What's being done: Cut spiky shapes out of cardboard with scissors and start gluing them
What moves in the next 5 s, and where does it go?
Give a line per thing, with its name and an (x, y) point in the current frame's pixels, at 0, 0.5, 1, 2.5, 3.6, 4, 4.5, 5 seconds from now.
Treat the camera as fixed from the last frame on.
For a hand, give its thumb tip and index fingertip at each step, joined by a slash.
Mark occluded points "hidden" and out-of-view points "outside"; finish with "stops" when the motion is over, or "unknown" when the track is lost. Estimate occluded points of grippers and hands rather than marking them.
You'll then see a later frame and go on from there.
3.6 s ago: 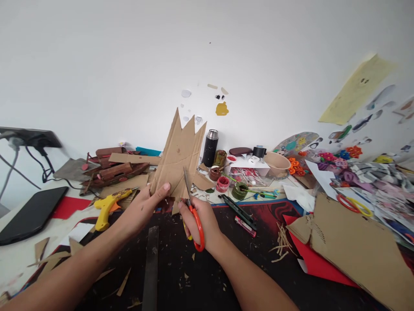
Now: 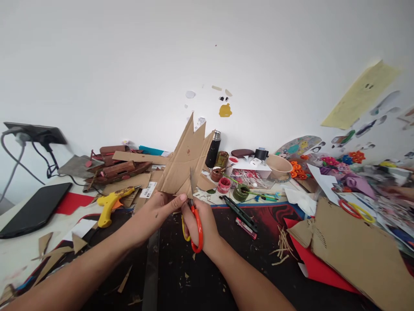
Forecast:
spiky brown cardboard cutout: (187, 159) (189, 158) (180, 162) (174, 166) (130, 146) (148, 160) (167, 176) (161, 177)
scissors with orange and yellow handles: (192, 202) (193, 201) (188, 205) (186, 208) (181, 207) (191, 198) (202, 191) (201, 192)
left hand: (188, 192)/(195, 191) (195, 197)/(197, 198) (201, 220)/(191, 215) (200, 219)/(189, 217) (133, 149)/(133, 149) (151, 162)/(149, 159) (171, 177)/(171, 174) (170, 177)/(170, 174)
right hand: (179, 200)/(183, 212) (177, 202)/(177, 209) (173, 212)/(175, 216) (175, 217)/(179, 220) (170, 215)/(176, 221) (179, 200)/(181, 208) (190, 190)/(191, 202) (187, 193)/(190, 204)

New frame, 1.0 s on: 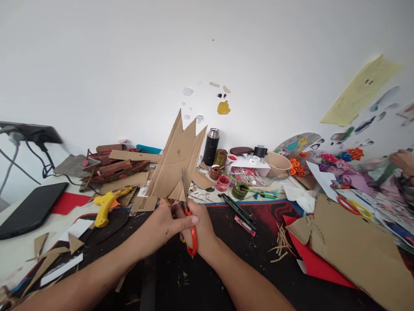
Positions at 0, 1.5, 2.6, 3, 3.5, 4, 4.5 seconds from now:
spiky brown cardboard cutout: (178, 161) (172, 165) (125, 144) (144, 159) (164, 175) (158, 176) (158, 180)
scissors with orange and yellow handles: (186, 204) (184, 207) (179, 206) (189, 197) (200, 190) (199, 191) (196, 191)
left hand: (199, 219)/(189, 214) (198, 217)/(187, 216) (128, 147)/(129, 148) (148, 161)/(146, 158) (169, 176)/(168, 172) (167, 176)/(167, 173) (169, 177)/(170, 176)
right hand: (171, 211)/(173, 215) (173, 216)/(177, 219) (168, 214)/(175, 220) (177, 199)/(179, 206) (188, 189)/(189, 201) (185, 191)/(188, 203) (185, 192)/(185, 204)

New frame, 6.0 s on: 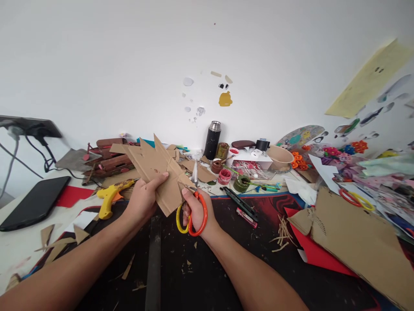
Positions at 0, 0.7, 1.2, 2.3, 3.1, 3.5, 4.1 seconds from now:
spiky brown cardboard cutout: (159, 174) (157, 171) (157, 170) (143, 155) (145, 157) (151, 159) (155, 163)
scissors with orange and yellow handles: (195, 187) (192, 189) (200, 181) (185, 189) (173, 202) (178, 197) (178, 198)
left hand: (172, 173)/(169, 170) (166, 169)/(164, 166) (165, 169)/(164, 167) (142, 155)/(139, 151) (150, 157)/(145, 161) (156, 160)/(153, 159) (160, 164)/(154, 171)
right hand: (180, 186)/(184, 201) (179, 189)/(184, 202) (191, 179)/(192, 194) (181, 189)/(170, 201) (165, 207)/(160, 214) (170, 201)/(165, 210) (169, 200)/(164, 209)

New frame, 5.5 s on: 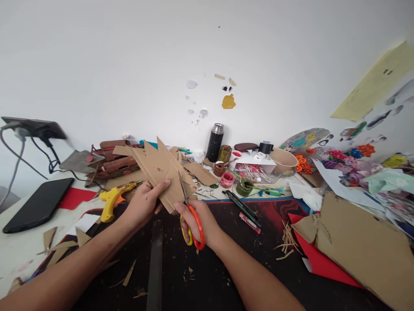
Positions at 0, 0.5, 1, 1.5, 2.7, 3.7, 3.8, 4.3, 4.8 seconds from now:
spiky brown cardboard cutout: (164, 175) (163, 175) (162, 175) (163, 174) (130, 149) (139, 155) (138, 155) (154, 167) (175, 173)
scissors with orange and yellow handles: (186, 201) (185, 201) (185, 201) (185, 202) (176, 209) (178, 204) (175, 206) (192, 194) (199, 191)
left hand: (175, 181)/(169, 192) (174, 181)/(168, 189) (171, 181)/(168, 188) (171, 180)/(171, 182) (142, 156)/(137, 153) (141, 156)/(143, 155) (141, 157)/(142, 155) (158, 169)/(160, 170) (173, 182)/(174, 185)
right hand: (173, 203)/(179, 215) (174, 201)/(177, 217) (170, 200)/(178, 216) (170, 201)/(178, 216) (164, 213)/(167, 225) (176, 210)/(164, 214) (173, 215)/(161, 216) (181, 193)/(181, 202) (184, 193)/(189, 199)

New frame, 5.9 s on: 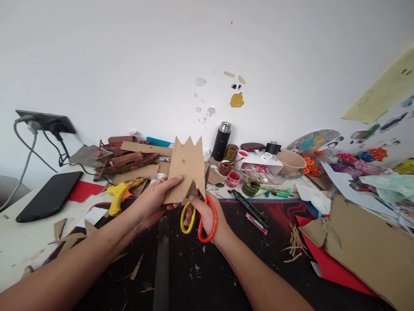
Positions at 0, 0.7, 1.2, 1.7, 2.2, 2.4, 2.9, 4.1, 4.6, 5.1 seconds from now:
spiky brown cardboard cutout: (186, 169) (173, 156) (152, 146) (167, 155) (173, 160) (175, 163) (177, 166) hidden (152, 148) (165, 156)
scissors with orange and yellow handles: (203, 192) (194, 196) (187, 201) (185, 205) (186, 205) (190, 202) (190, 204) (185, 203) (188, 200) (201, 191)
left hand: (185, 176)/(183, 184) (174, 167)/(174, 166) (152, 154)/(151, 153) (166, 164)/(165, 166) (173, 170)/(173, 172) (178, 176)/(176, 175) (179, 179)/(180, 176) unknown
right hand: (187, 194)/(189, 199) (182, 197)/(181, 205) (175, 205)/(177, 212) (171, 209)/(174, 216) (173, 207)/(175, 215) (175, 204)/(177, 215) (176, 206)/(178, 218) (174, 205)/(178, 214) (175, 203)/(179, 212) (193, 188)/(189, 199)

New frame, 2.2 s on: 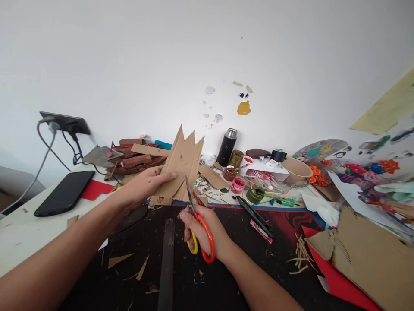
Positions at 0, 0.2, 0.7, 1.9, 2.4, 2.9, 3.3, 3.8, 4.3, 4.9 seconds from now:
spiky brown cardboard cutout: (181, 164) (183, 167) (185, 170) hidden (162, 152) (173, 160) (182, 173) (181, 179) (178, 176) (158, 160)
scissors with orange and yellow handles: (192, 208) (195, 206) (196, 208) (191, 207) (193, 203) (207, 195) (215, 192) (216, 193) (214, 194) (204, 198)
small triangular cardboard offcut: hidden hidden hidden hidden hidden hidden hidden hidden (201, 193) (192, 199)
left hand: (181, 174)/(180, 176) (186, 179)/(183, 178) (187, 183)/(187, 180) unknown
right hand: (180, 210)/(181, 218) (182, 207)/(183, 218) (183, 209)/(184, 221) (181, 208)/(183, 218) (182, 206)/(185, 215) (200, 193)/(195, 203) (205, 190)/(204, 201) (204, 191)/(202, 202) (201, 192)/(201, 207) (192, 199)/(193, 211)

